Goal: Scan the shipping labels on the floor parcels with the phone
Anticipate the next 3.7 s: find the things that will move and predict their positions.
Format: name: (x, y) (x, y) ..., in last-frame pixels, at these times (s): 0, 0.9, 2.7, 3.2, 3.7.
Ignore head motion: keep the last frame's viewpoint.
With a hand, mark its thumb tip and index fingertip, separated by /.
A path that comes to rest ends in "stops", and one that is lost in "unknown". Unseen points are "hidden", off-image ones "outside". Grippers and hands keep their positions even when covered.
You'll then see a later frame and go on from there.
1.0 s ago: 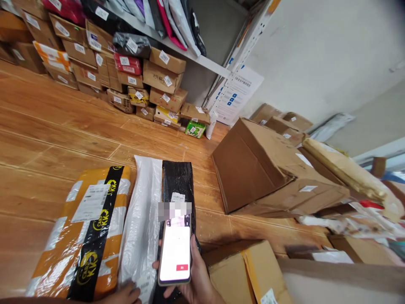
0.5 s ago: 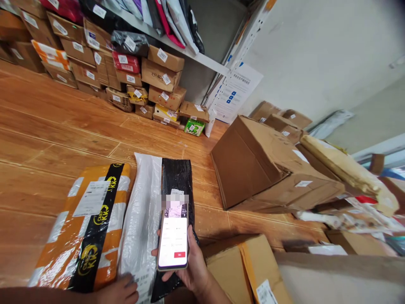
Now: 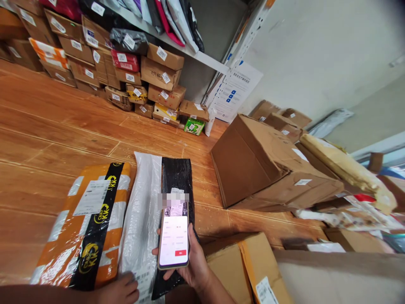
smartphone: (174, 235) (183, 233) (179, 224) (179, 223) (196, 247)
left hand: outside (154, 269)/(165, 254) unknown
right hand: (191, 221)/(158, 231) (199, 223)/(167, 230) (193, 214)/(169, 219) (193, 214)/(171, 214) (211, 236)/(185, 240)

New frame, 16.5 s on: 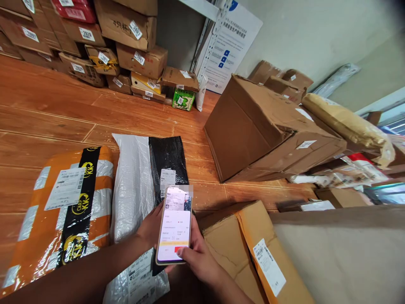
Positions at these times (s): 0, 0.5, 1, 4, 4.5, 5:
smartphone: (175, 226) (197, 252) (194, 280) outside outside (157, 302)
right hand: (175, 250)/(180, 212) (198, 274)/(206, 231) outside/(201, 255) outside/(153, 281) outside/(162, 278) outside/(167, 274)

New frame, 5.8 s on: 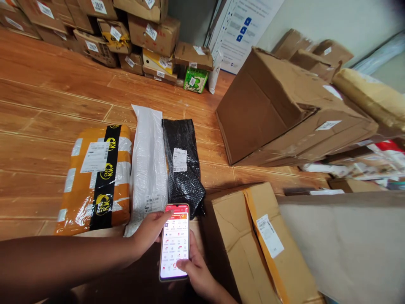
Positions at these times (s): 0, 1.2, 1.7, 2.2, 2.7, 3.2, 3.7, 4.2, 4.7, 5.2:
smartphone: (175, 242) (180, 237) (184, 232) (183, 233) (182, 234) (184, 237) stops
left hand: (177, 210)/(175, 222) (176, 248)/(183, 217) (173, 260)/(183, 217) (180, 243)/(183, 215) (176, 252)/(184, 215) (174, 269)/(184, 220) (173, 260)/(184, 219) (177, 253)/(179, 219) (179, 254)/(180, 219) (180, 255)/(181, 220)
right hand: (175, 265)/(182, 229) (185, 247)/(184, 223) unknown

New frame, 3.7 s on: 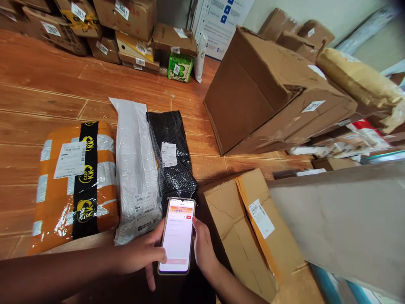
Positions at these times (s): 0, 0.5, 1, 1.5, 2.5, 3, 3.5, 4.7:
smartphone: (177, 236) (177, 235) (176, 237) (176, 236) (172, 243) (151, 242) (3, 280) (19, 250)
left hand: (165, 259)/(176, 215) (170, 250)/(172, 215) (172, 251)/(172, 215) (173, 252)/(174, 216) (167, 256)/(170, 223) (22, 276)/(47, 253) unknown
right hand: (193, 214)/(181, 232) (191, 215)/(180, 230) (190, 216)/(183, 232) (188, 215)/(182, 220) (187, 226)/(175, 223) (168, 257)/(152, 230) (9, 262)/(20, 245) (17, 242)/(47, 218)

